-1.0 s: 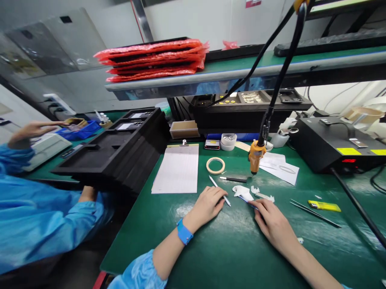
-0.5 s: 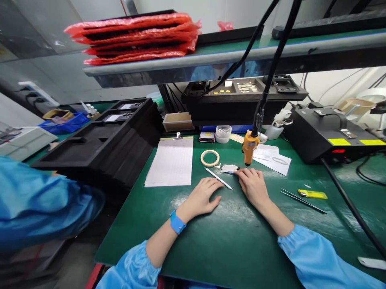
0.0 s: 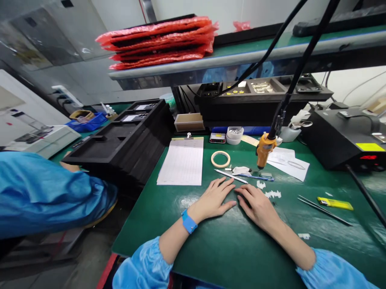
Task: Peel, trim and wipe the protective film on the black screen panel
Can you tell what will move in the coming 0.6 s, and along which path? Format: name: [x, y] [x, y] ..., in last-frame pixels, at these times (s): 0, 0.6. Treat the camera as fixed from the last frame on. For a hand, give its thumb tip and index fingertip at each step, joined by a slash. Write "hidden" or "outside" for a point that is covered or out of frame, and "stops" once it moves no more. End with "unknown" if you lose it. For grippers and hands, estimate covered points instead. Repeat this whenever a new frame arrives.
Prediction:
left hand: [232, 202]/[236, 187] [233, 201]/[235, 205]
right hand: [240, 196]/[234, 192] [252, 259]/[246, 261]

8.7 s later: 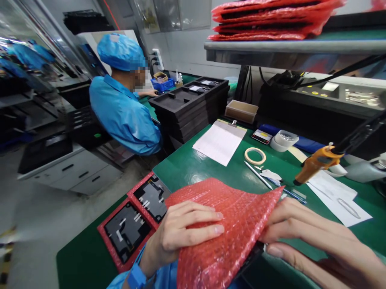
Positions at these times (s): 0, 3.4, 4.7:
black screen panel: hidden [254, 261] [245, 251]
red bubble-wrap sleeve: [220, 229] [207, 211] [199, 204]
clear protective film: hidden [254, 261] [245, 251]
left hand: [205, 243]/[224, 230] [226, 236]/[224, 230] [221, 221]/[220, 216]

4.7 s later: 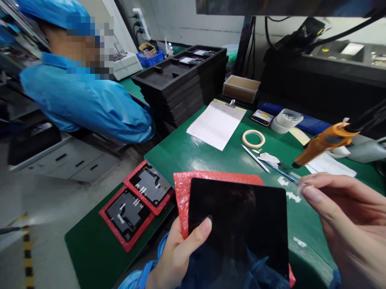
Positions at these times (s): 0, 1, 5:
black screen panel: [238, 239] [241, 244] [253, 248]
red bubble-wrap sleeve: [190, 193] [195, 184] [192, 194]
clear protective film: [238, 239] [241, 244] [253, 239]
left hand: [212, 211]/[213, 203] [207, 219]/[201, 203] unknown
right hand: [294, 188]/[306, 185] [286, 187]/[289, 219] [292, 220]/[305, 227]

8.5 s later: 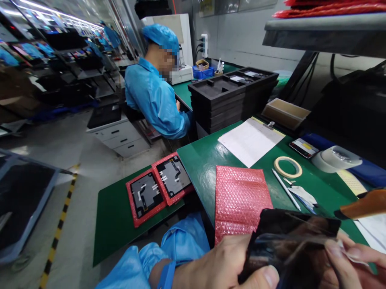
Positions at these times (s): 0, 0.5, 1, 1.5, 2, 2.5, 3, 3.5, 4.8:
black screen panel: [293, 255] [292, 262] [294, 264] [277, 262] [262, 247] [254, 245] [216, 240] [223, 249] [257, 285]
white wiping cloth: [303, 195] [303, 195] [303, 195] [303, 195] [303, 195] [303, 195] [303, 195] [299, 193] [306, 255]
clear protective film: hidden [296, 264] [298, 266] [287, 250] [262, 247] [254, 245] [216, 240] [223, 249] [253, 288]
left hand: [272, 279]/[262, 238] outside/[283, 252] outside/[289, 255] [261, 240]/[253, 229] [260, 229]/[252, 211] [242, 213]/[238, 213] [216, 213]/[208, 212] [234, 237]/[245, 222] [249, 273]/[262, 272]

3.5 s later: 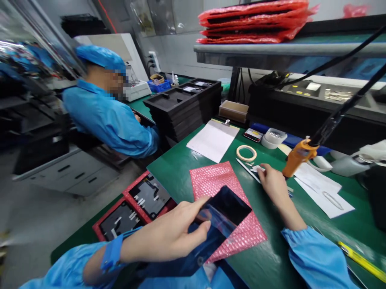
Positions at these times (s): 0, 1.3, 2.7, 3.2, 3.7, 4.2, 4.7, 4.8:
black screen panel: [202, 239] [228, 253] [225, 264] [223, 258] [215, 263] [198, 252] [203, 254] [203, 255]
white wiping cloth: [258, 169] [252, 212] [247, 202] [253, 202] [240, 208] [252, 240] [260, 246] [262, 247]
clear protective film: [202, 239] [226, 257] [223, 264] [221, 258] [212, 263] [195, 252] [200, 256] [200, 257]
left hand: [208, 224]/[217, 208] [221, 247]/[232, 241] [227, 255]/[244, 253] [222, 253]/[226, 247] [221, 245]/[230, 236] [198, 229]/[204, 227] [202, 233]/[205, 232] [206, 237]/[207, 235]
right hand: [253, 165]/[257, 168] [240, 203]/[242, 217] [233, 193]/[236, 212] [241, 199]/[260, 220] [230, 200]/[248, 220] [243, 231]/[245, 248] unknown

